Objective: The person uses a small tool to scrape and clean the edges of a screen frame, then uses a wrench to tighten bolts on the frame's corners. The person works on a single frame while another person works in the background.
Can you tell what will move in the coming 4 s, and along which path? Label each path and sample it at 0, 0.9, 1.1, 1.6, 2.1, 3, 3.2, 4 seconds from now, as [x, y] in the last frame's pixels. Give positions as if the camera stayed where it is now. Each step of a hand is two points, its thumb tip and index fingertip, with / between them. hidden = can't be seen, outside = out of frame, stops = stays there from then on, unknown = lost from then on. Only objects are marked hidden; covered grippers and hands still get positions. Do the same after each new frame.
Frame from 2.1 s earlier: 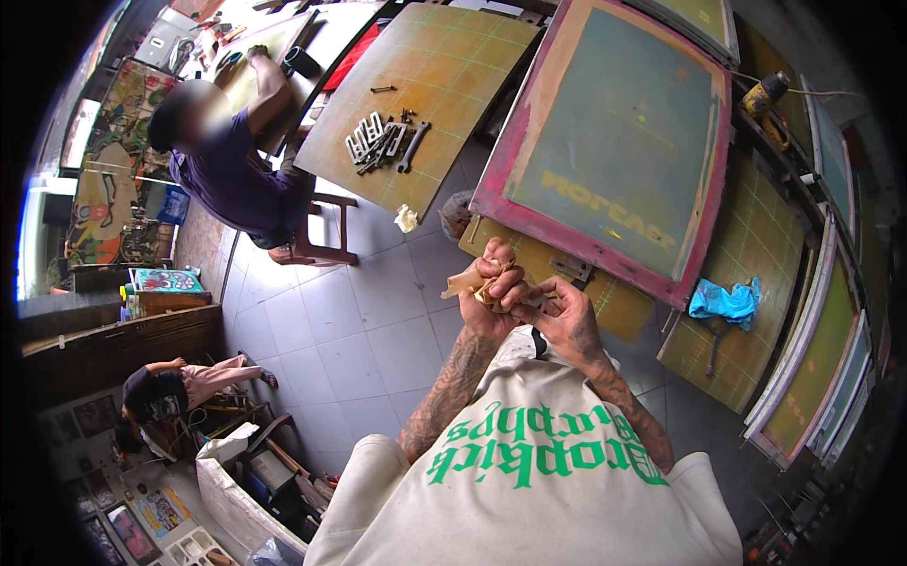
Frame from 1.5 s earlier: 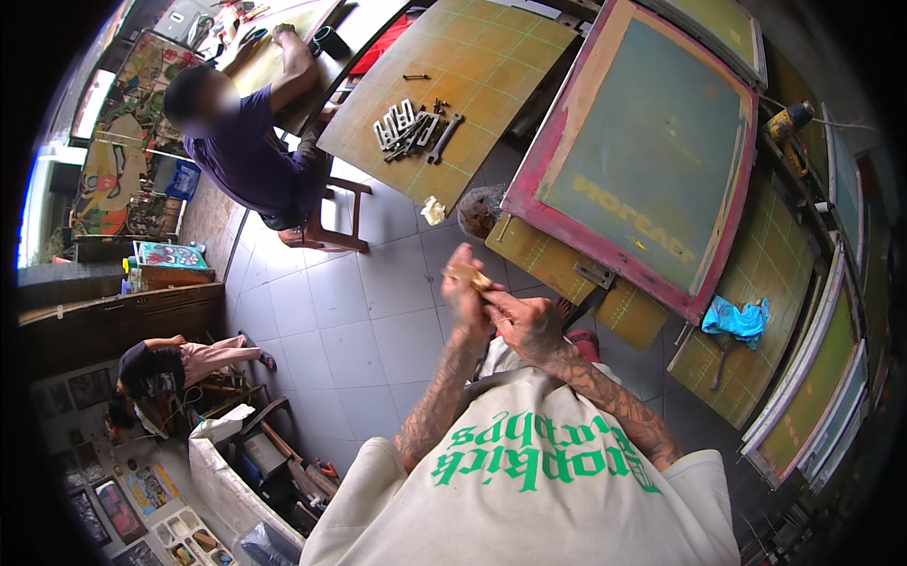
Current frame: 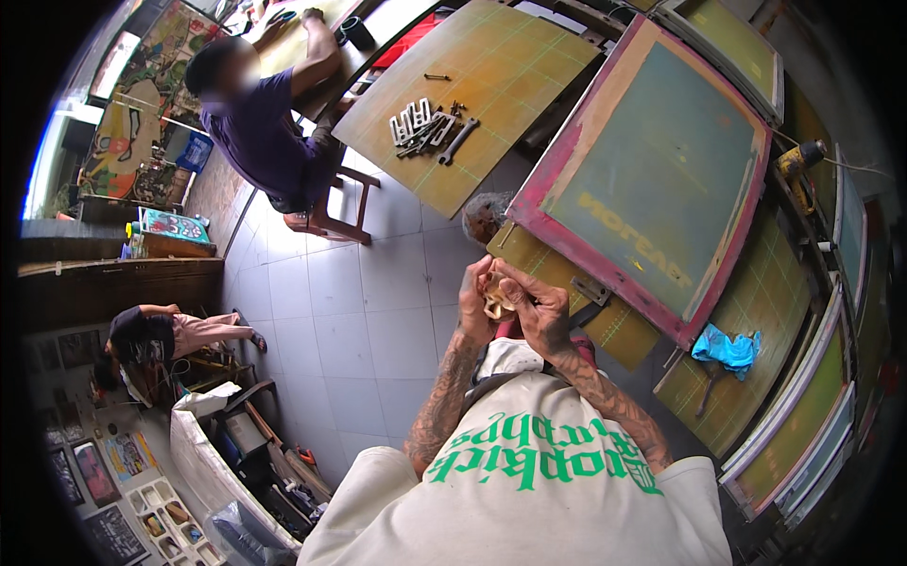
crumpled brown tape wad: [496, 300] [500, 277] [503, 304] [484, 323] [504, 321] [496, 213] hidden hidden
left hand: [482, 252]/[501, 270] [478, 241]/[504, 249] [472, 257]/[495, 272] [453, 281]/[460, 299] [485, 274]/[496, 283] [456, 284]/[453, 261] [456, 284]/[453, 267] [445, 280]/[452, 291]
right hand: [504, 284]/[502, 260] [506, 279]/[513, 275] [500, 295]/[502, 283] [565, 351]/[560, 332] [562, 360]/[555, 321] [578, 327]/[584, 340] [576, 332]/[581, 345] [563, 317]/[572, 329]

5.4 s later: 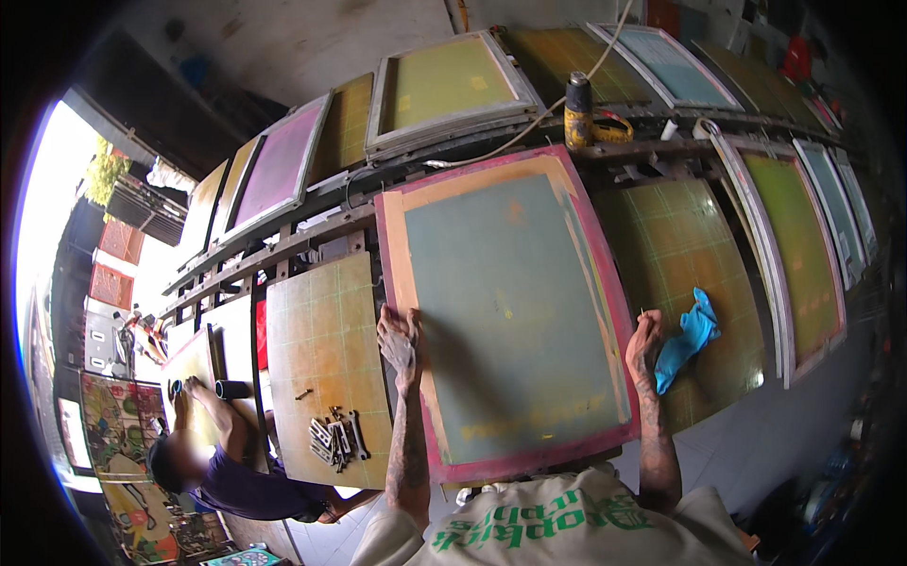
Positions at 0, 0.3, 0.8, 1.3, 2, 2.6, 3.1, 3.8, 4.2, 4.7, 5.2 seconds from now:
small thin scraping tool: [643, 313] [584, 241] [500, 179] [497, 181] [497, 185] [506, 177] [507, 167] hidden hidden hidden hidden
small clear tape strip: hidden hidden hidden hidden hidden hidden hidden hidden [382, 494] [402, 494] [401, 491]
left hand: [413, 310]/[382, 306] [453, 226]/[434, 206] [494, 203]/[482, 185] [495, 202]/[484, 185] [491, 204]/[487, 187] [485, 193]/[491, 188] [476, 202]/[481, 197] [439, 388]/[439, 386] [402, 505]/[402, 505] [404, 495]/[409, 496] [404, 489]/[407, 496]
right hand: [643, 315]/[642, 317] [589, 246]/[589, 244] [503, 177]/[503, 176] [500, 183]/[498, 180] [500, 186]/[498, 184] [507, 180]/[503, 179] [507, 170]/[507, 173] [498, 170]/[504, 169] [502, 223]/[497, 218] [614, 282]/[606, 278] [645, 333]/[639, 326]

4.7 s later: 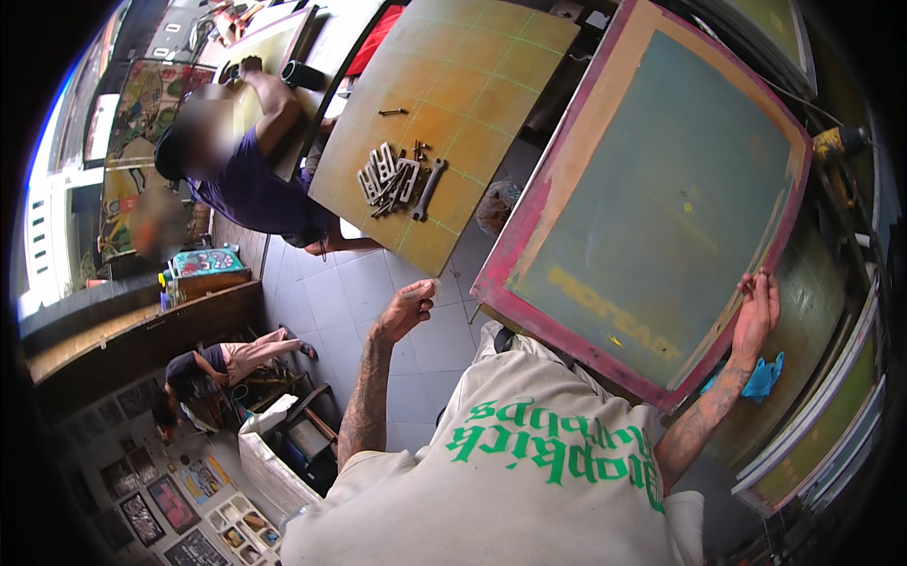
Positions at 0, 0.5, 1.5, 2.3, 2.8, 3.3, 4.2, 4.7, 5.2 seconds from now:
pink-edged screen printing frame: [659, 205] [659, 205] [650, 200] [724, 180] hidden [700, 139] [667, 177] stops
left hand: [427, 284]/[430, 288] [428, 275]/[424, 283] [489, 227]/[491, 221] [363, 72]/[423, 33] unknown
right hand: [762, 280]/[759, 268] [739, 340]/[739, 328] [710, 354]/[714, 347] [834, 366]/[845, 322] unknown

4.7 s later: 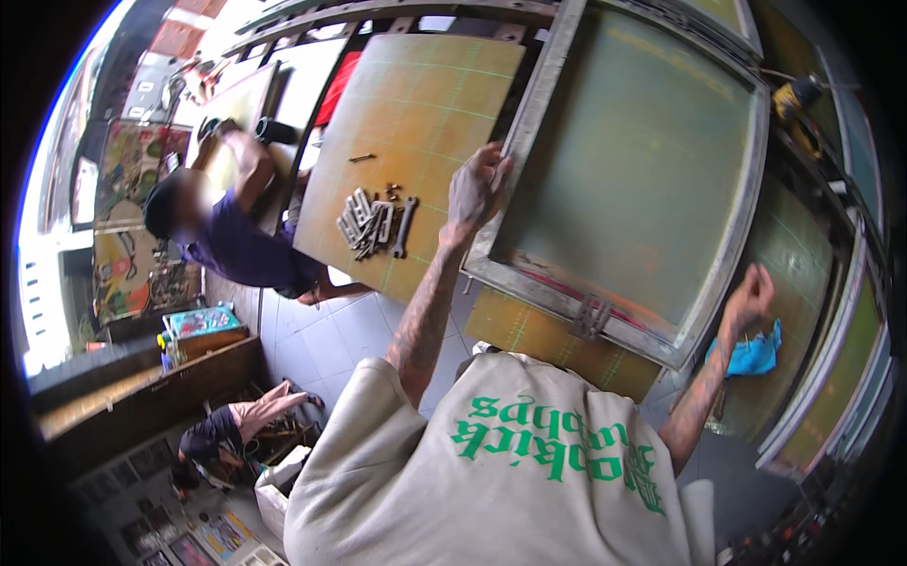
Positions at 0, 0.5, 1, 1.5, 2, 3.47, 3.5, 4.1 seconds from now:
three-way socket wrench: [721, 395] [721, 395] [721, 395] [729, 391] [736, 387] hidden hidden [634, 366]
left hand: [509, 162]/[500, 148] [402, 238]/[391, 230] [409, 229]/[396, 226] [365, 233]/[355, 218] [494, 212]/[493, 194] [578, 341]/[600, 325] [578, 340]/[599, 324] [591, 366]/[596, 344]
right hand: [752, 268]/[762, 267] [719, 370]/[739, 363] [651, 357]/[669, 341] [706, 370]/[723, 360] [727, 394]/[732, 394] [593, 355]/[596, 345] [595, 353]/[597, 344] [627, 358]/[611, 362]

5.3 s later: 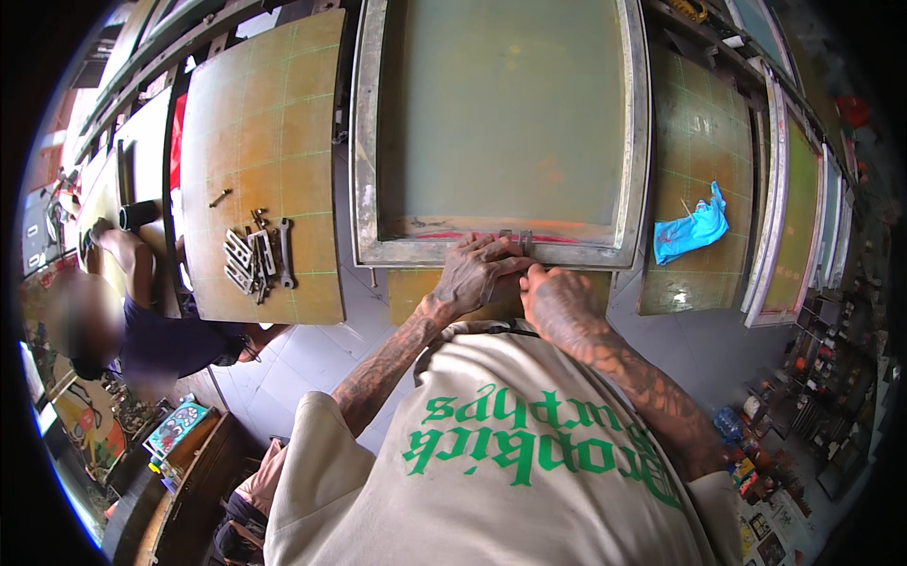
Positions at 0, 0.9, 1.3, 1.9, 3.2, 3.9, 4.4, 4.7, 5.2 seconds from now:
three-way socket wrench: [530, 280] [511, 308] [551, 270] [559, 272] [550, 296] [546, 268] [544, 274] [548, 268] [540, 276]
left hand: [515, 282]/[528, 263] [506, 266]/[517, 245] [521, 270]/[535, 252] [533, 281]/[538, 265] [518, 275]/[528, 257] stops
right hand: [521, 283]/[538, 284] [528, 289]/[499, 257] [546, 252]/[537, 264] [548, 266]/[557, 265] [534, 267]/[542, 264] [532, 266]/[540, 253] [533, 269]/[534, 267] [533, 263]/[535, 260] [541, 256]/[531, 259]

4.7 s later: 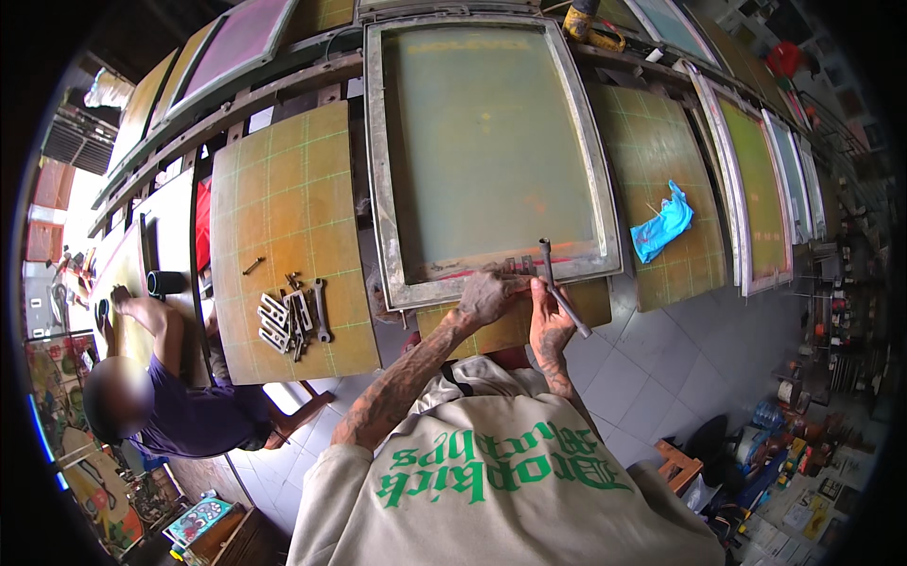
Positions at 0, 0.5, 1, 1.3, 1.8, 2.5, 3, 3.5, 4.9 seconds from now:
right hand: [537, 284]/[538, 283] [541, 274]/[535, 282] [541, 418]/[533, 394] [571, 378]/[512, 329] [582, 314]/[580, 333] [552, 298]/[545, 256] [559, 295]/[559, 272] [527, 291]/[535, 283] [533, 303]/[532, 283]

